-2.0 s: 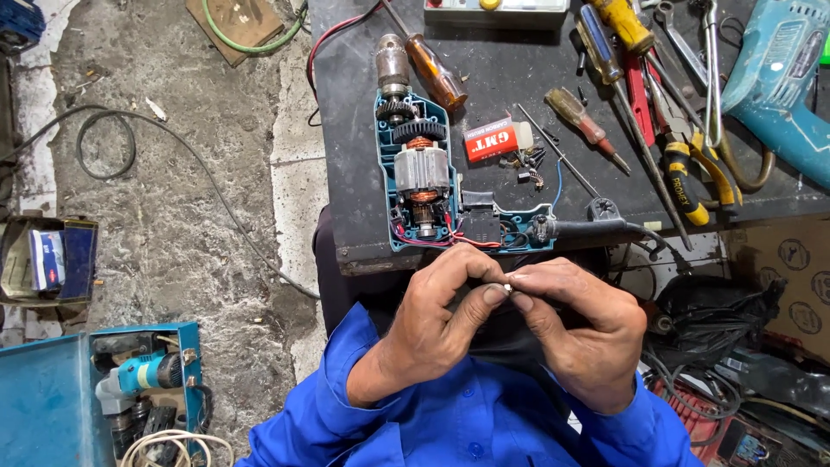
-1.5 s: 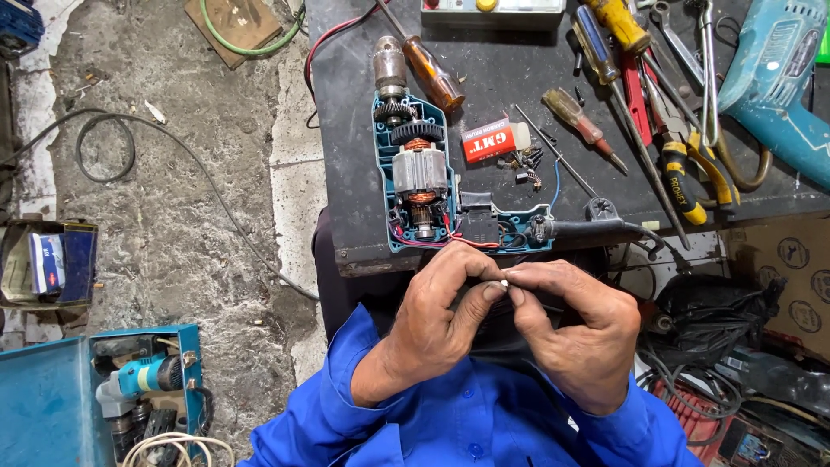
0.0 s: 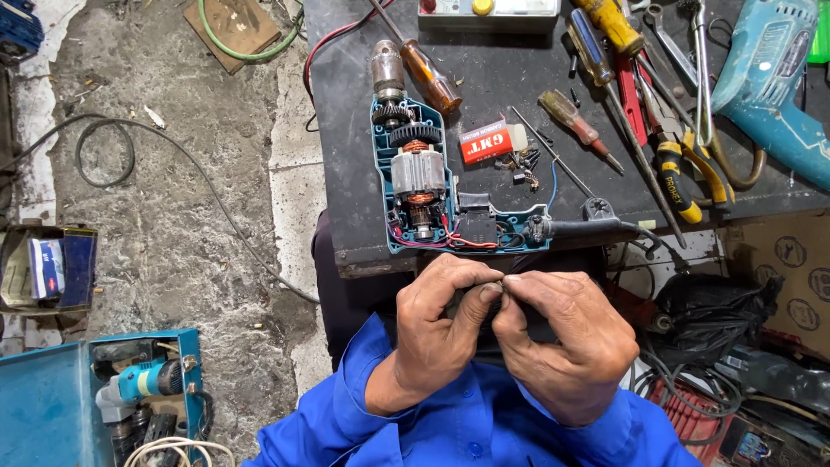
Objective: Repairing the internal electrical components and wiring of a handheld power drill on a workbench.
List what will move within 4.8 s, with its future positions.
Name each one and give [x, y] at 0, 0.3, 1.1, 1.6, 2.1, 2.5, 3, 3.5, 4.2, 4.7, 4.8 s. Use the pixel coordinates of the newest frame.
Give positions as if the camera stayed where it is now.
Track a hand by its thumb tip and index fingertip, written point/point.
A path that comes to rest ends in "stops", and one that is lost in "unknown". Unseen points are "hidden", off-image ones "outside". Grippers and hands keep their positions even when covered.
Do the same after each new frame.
right hand: [517, 284]/[511, 285] [516, 284]/[509, 281] [510, 293]/[510, 286] [507, 293]/[508, 284] [511, 288]/[512, 280] [493, 295]/[502, 273] [495, 293]/[504, 272] [486, 294]/[503, 271] [506, 286]/[504, 278] [515, 278]/[506, 273] [517, 278]/[507, 275]

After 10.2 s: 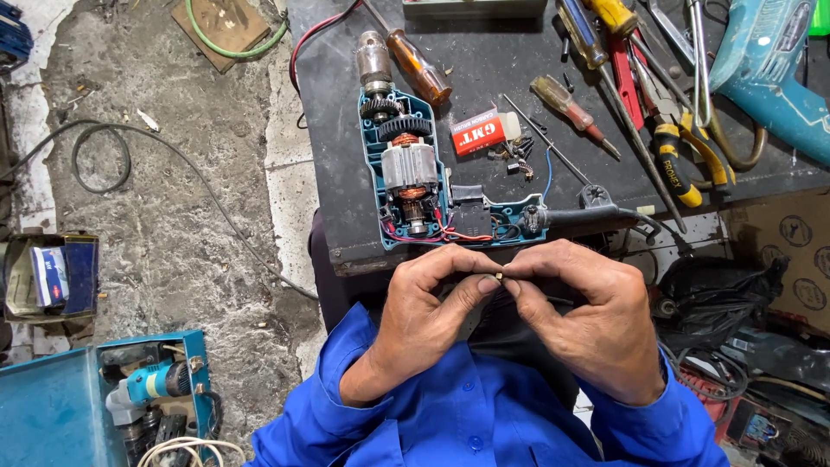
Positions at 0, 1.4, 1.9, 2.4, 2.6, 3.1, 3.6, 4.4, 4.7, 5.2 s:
small carbon brush with spring and brass cap: [499, 276] [497, 278] [495, 283] [492, 281] [496, 278] [492, 275] [475, 276] [434, 295] stops
left hand: [494, 277]/[500, 271] [492, 284]/[500, 265] [490, 287]/[492, 276] [489, 284]/[492, 275] [488, 280]/[490, 271] [481, 275]/[490, 263] [478, 287]/[475, 267] [436, 303]/[433, 291] stops
right hand: [511, 278]/[503, 274] [504, 282]/[511, 284] [502, 288]/[505, 275] [499, 287]/[498, 282] [493, 293]/[499, 269] [497, 282]/[497, 271] [483, 289]/[482, 277] [438, 304]/[439, 294] [432, 310]/[434, 302] [432, 310]/[433, 301]

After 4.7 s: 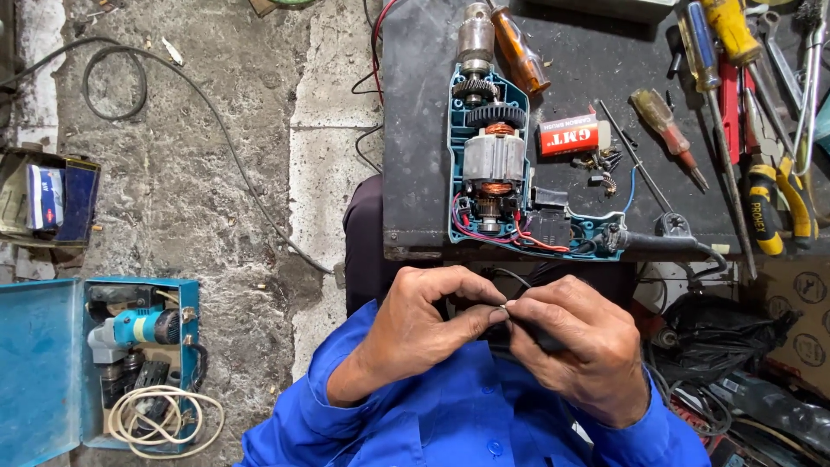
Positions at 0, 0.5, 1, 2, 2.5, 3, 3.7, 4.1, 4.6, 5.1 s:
small carbon brush with spring and brass cap: [504, 307] [506, 303] [519, 313] [510, 319] [520, 315] [529, 299] [526, 292] stops
left hand: [506, 312]/[504, 302] [506, 308]/[503, 300] [520, 325]/[524, 305] [508, 326]/[510, 308] [514, 327]/[515, 305] [523, 309]/[525, 288] [517, 289]/[532, 274] [518, 282]/[530, 268] [525, 297]/[527, 269] [520, 294]/[522, 275]
right hand: [507, 316]/[512, 309] [508, 316]/[512, 308] [524, 314]/[531, 310] [529, 330]/[517, 314] [519, 332]/[528, 321] [520, 317]/[539, 306] [530, 295]/[543, 290] [532, 290]/[545, 287] [529, 295]/[541, 289] [523, 303]/[533, 285]

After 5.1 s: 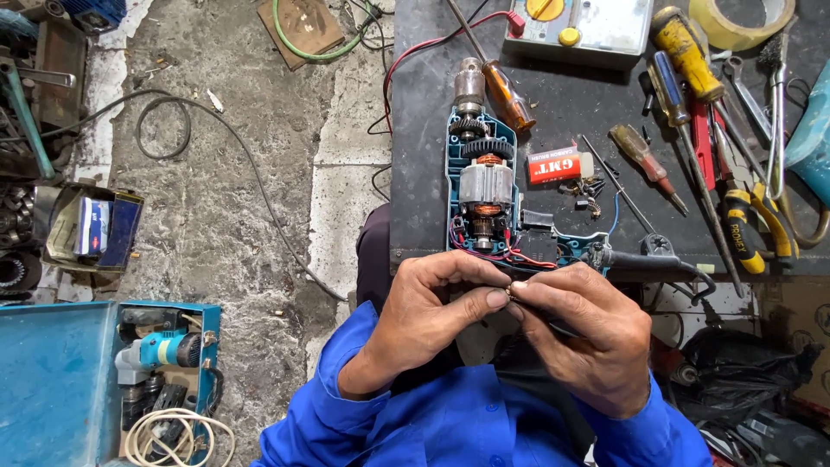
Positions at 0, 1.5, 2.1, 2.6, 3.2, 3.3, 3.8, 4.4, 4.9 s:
small carbon brush with spring and brass cap: [510, 292] [532, 271] [545, 261] [545, 240] [595, 239] [600, 240] [594, 232] [586, 233] [593, 231]
left hand: [505, 299]/[507, 283] [446, 233]/[445, 218] [440, 213]/[439, 192] [420, 206]/[437, 189] [439, 228]/[450, 209] [446, 234]/[452, 210] [468, 237]/[457, 211] stops
right hand: [510, 308]/[516, 290] [530, 281]/[535, 268] [541, 264]/[554, 263] [544, 247]/[552, 232] [583, 241]/[605, 223] [588, 240]/[605, 225] [593, 236]/[614, 213] [585, 239]/[610, 216] [590, 241]/[608, 218]

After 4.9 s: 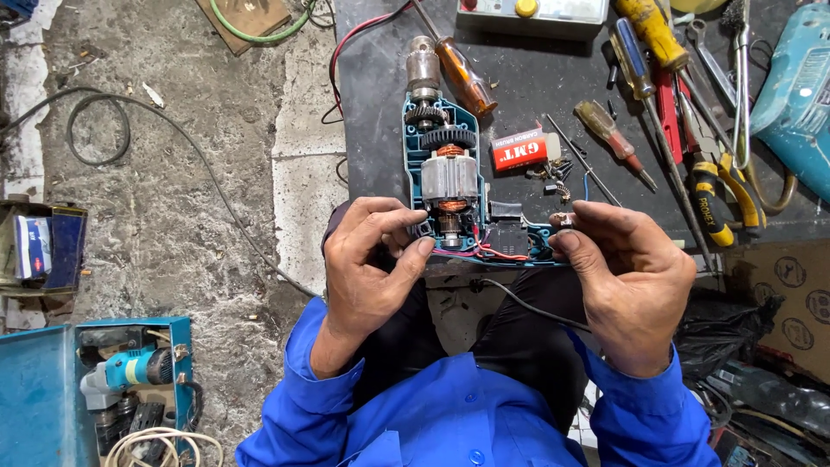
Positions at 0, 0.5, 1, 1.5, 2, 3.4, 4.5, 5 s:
small carbon brush with spring and brass cap: [563, 221] [569, 222] [565, 222] [562, 225] [560, 231] [426, 245] [432, 247] [434, 245]
small black brush holder: [421, 230] [423, 231] [420, 232] [420, 234] [415, 236] [415, 242] [421, 249] [424, 249]
left hand: [428, 237]/[422, 215] [430, 240]/[422, 219] [416, 248]/[419, 218] [426, 245]/[424, 217] [420, 246]/[421, 220] [420, 258]/[416, 228] [427, 260]/[427, 231] [427, 258]/[428, 231]
right hand: [560, 231]/[577, 206] [565, 231]/[580, 209] [563, 231]/[577, 209] [560, 234]/[573, 212] [570, 236]/[564, 217] [423, 254]/[429, 244] [438, 250]/[438, 253] [439, 253]/[437, 255]

